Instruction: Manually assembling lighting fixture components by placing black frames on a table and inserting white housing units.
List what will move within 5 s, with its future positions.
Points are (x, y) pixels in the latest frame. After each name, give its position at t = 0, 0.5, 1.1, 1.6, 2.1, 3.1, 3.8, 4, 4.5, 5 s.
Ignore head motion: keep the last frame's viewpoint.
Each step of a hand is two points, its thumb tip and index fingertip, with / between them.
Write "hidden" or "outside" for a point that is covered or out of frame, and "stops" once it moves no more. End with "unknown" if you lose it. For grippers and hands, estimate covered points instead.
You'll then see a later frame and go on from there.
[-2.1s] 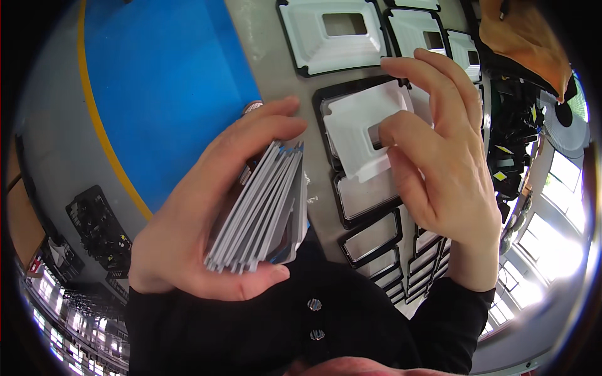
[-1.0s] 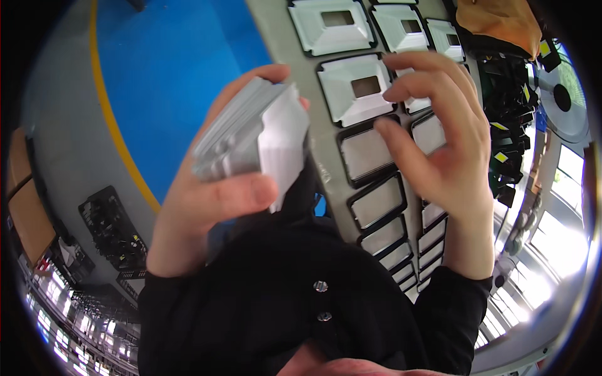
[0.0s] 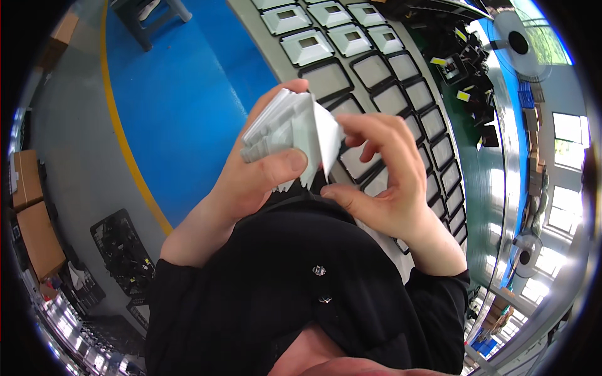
stack of white reflector housings: (282, 136) (319, 116) (301, 83) (301, 84) (300, 86) (306, 85) (287, 88) (273, 89) (298, 108) (317, 167)
white reflector housing: (327, 136) (367, 123) (401, 67) (399, 66) (404, 67) stops
white reflector housing: hidden hidden hidden hidden hidden hidden hidden hidden (328, 108) (356, 174)
left hand: (298, 152)/(302, 87) (343, 134)/(321, 80) (322, 82)/(290, 63) (321, 82)/(292, 67) (320, 86)/(291, 70) (325, 83)/(294, 67) (308, 88)/(284, 67) (288, 85)/(274, 68) (324, 124)/(302, 74) (350, 205)/(331, 108)
right hand: (331, 187)/(342, 122) (371, 138)/(370, 134) (410, 74)/(415, 78) (405, 72)/(409, 74) (414, 70)/(415, 70) (393, 80)/(412, 60) (352, 65)/(329, 43) (338, 64)/(314, 45) (323, 162)/(338, 114) (349, 226)/(366, 185)

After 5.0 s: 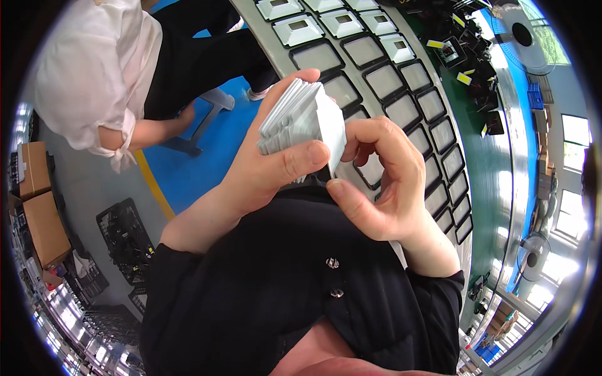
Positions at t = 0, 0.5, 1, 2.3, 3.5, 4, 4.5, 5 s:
stack of white reflector housings: (293, 124) (307, 146) (292, 156) (270, 109) (275, 101) (264, 104) (265, 82) (270, 77)
white reflector housing: (332, 130) (351, 155) (337, 163) (362, 53) (364, 47) stops
white reflector housing: hidden hidden hidden hidden hidden (300, 97) (314, 63) (312, 60)
left hand: (320, 152)/(313, 75) (343, 187)/(325, 85) (328, 200)/(310, 90) (279, 112)/(278, 81) (278, 99)/(291, 78) (268, 105)/(288, 76) (280, 87)/(276, 61) (286, 84)/(281, 60)
right hand: (328, 187)/(344, 142) (343, 197)/(361, 172) (333, 204)/(344, 178) (369, 55)/(377, 61) (352, 61)/(359, 53) (320, 106)/(318, 96) (331, 66)/(331, 62) (327, 69)/(333, 60)

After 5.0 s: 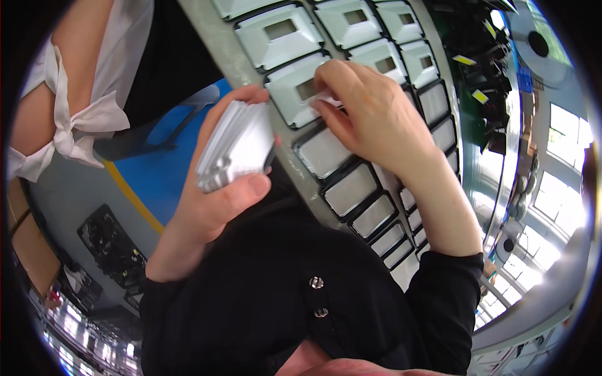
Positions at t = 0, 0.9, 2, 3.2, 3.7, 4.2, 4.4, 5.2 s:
stack of white reflector housings: (237, 146) (294, 209) (326, 299) (326, 291) (322, 275) (321, 264) (318, 267) (333, 206)
white reflector housing: hidden hidden (370, 306) (371, 300) (369, 290) (396, 279) (355, 264) (451, 142)
left hand: (267, 184)/(250, 91) (336, 265)/(329, 130) (361, 342)/(349, 217) (354, 317)/(356, 231) (342, 291)/(338, 220) (339, 288)/(339, 191) (334, 290)/(347, 191) (340, 231)/(340, 139)
right hand: (323, 103)/(333, 90) (324, 242)/(326, 162) (348, 332)/(389, 285) (360, 314)/(390, 291) (368, 296)/(393, 301) (401, 285)/(444, 253) (375, 285)/(393, 270) (457, 156)/(457, 148)

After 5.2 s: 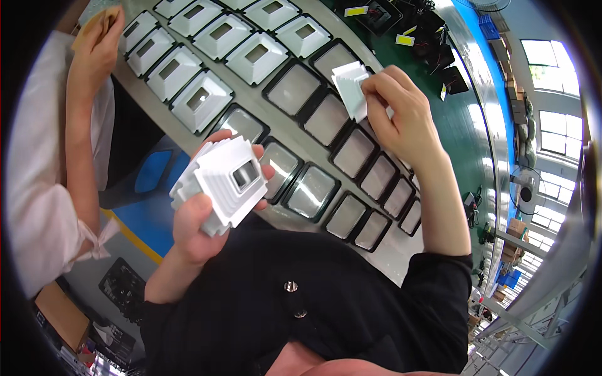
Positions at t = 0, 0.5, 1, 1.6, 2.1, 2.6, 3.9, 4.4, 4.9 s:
stack of white reflector housings: (221, 183) (226, 157) (226, 158) (229, 160) (234, 167) (223, 191) (216, 234) (218, 239) (223, 234)
white reflector housing: (352, 89) (336, 67) (330, 65) (337, 63) stops
white reflector housing: hidden hidden hidden hidden hidden (272, 188) (254, 230) (256, 235) (264, 229)
left hand: (208, 197)/(229, 131) (216, 167)/(234, 117) (218, 168)/(236, 118) (224, 175)/(236, 119) (237, 183)/(244, 115) (223, 199)/(241, 133) (253, 277)/(220, 165) (255, 278)/(221, 170) (269, 276)/(223, 169)
right hand: (371, 101)/(368, 93) (353, 75)/(350, 68) (348, 74)/(346, 67) (350, 70)/(343, 53) (313, 177)/(290, 136) (288, 204)/(280, 194) (264, 278)/(271, 241) (273, 277)/(275, 248) (271, 275)/(280, 241)

